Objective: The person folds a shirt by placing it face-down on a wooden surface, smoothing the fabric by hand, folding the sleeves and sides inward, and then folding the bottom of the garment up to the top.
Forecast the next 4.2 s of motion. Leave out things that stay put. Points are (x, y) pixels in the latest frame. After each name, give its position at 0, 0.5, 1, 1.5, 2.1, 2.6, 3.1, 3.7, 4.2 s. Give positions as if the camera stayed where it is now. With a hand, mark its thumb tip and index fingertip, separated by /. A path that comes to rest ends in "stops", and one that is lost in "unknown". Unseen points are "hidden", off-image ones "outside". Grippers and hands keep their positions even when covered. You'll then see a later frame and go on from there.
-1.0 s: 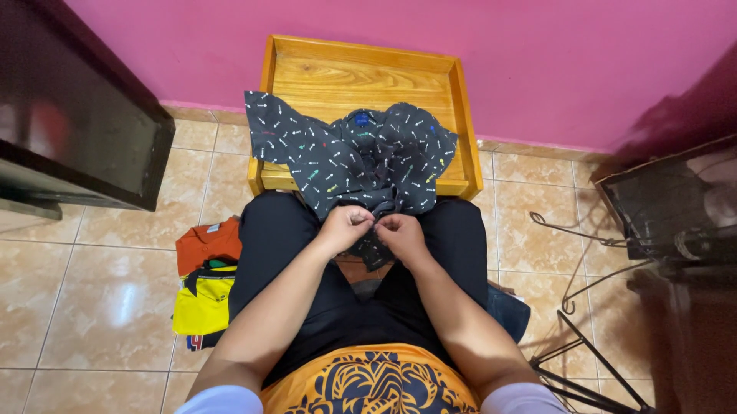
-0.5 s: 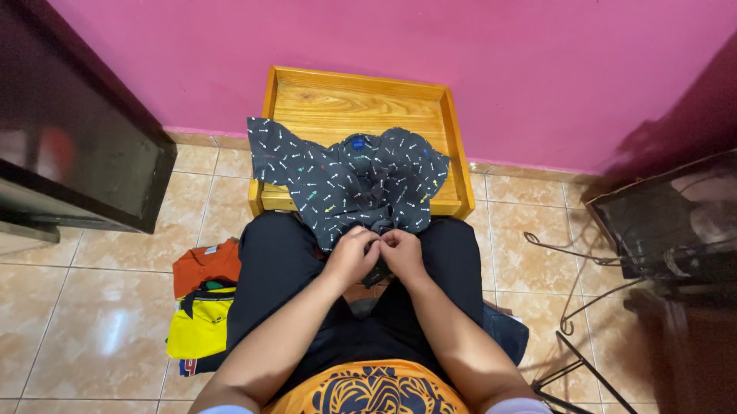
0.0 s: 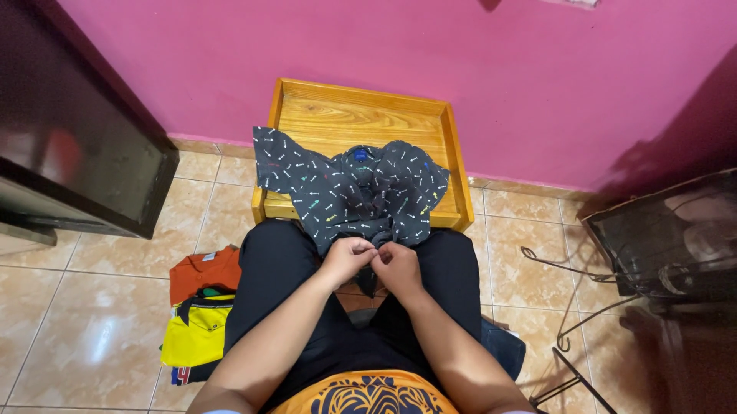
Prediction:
dark gray patterned shirt: (359, 198) (360, 196) (361, 196) (361, 198) (356, 207) (353, 201) (355, 184) (422, 236) (400, 259)
left hand: (377, 253)/(377, 250) (371, 255)/(370, 252) (368, 252)/(369, 250) (368, 286)/(371, 283) (364, 284)/(360, 286) (370, 256)/(371, 256) (364, 231)/(367, 222) (392, 217)/(394, 209) (340, 155)/(352, 149)
right hand: (374, 254)/(377, 257) (372, 260)/(374, 261) (373, 256)/(374, 257) (389, 249)/(387, 252) (398, 181)/(399, 178) (375, 161)/(378, 153) (408, 126)/(410, 125) (514, 166)/(522, 172) (479, 270)/(505, 204)

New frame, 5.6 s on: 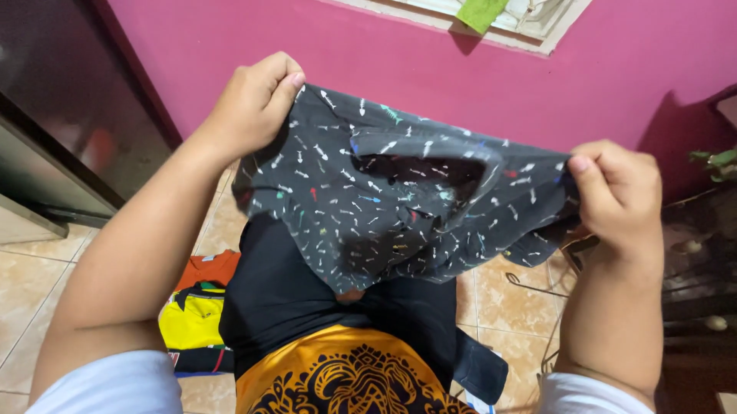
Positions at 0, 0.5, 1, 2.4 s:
dark gray patterned shirt: (397, 201) (380, 179) (361, 198) (412, 234)
right hand: (579, 156)/(571, 170) (513, 161)/(525, 170) (389, 276)/(373, 267) (467, 196)/(469, 197)

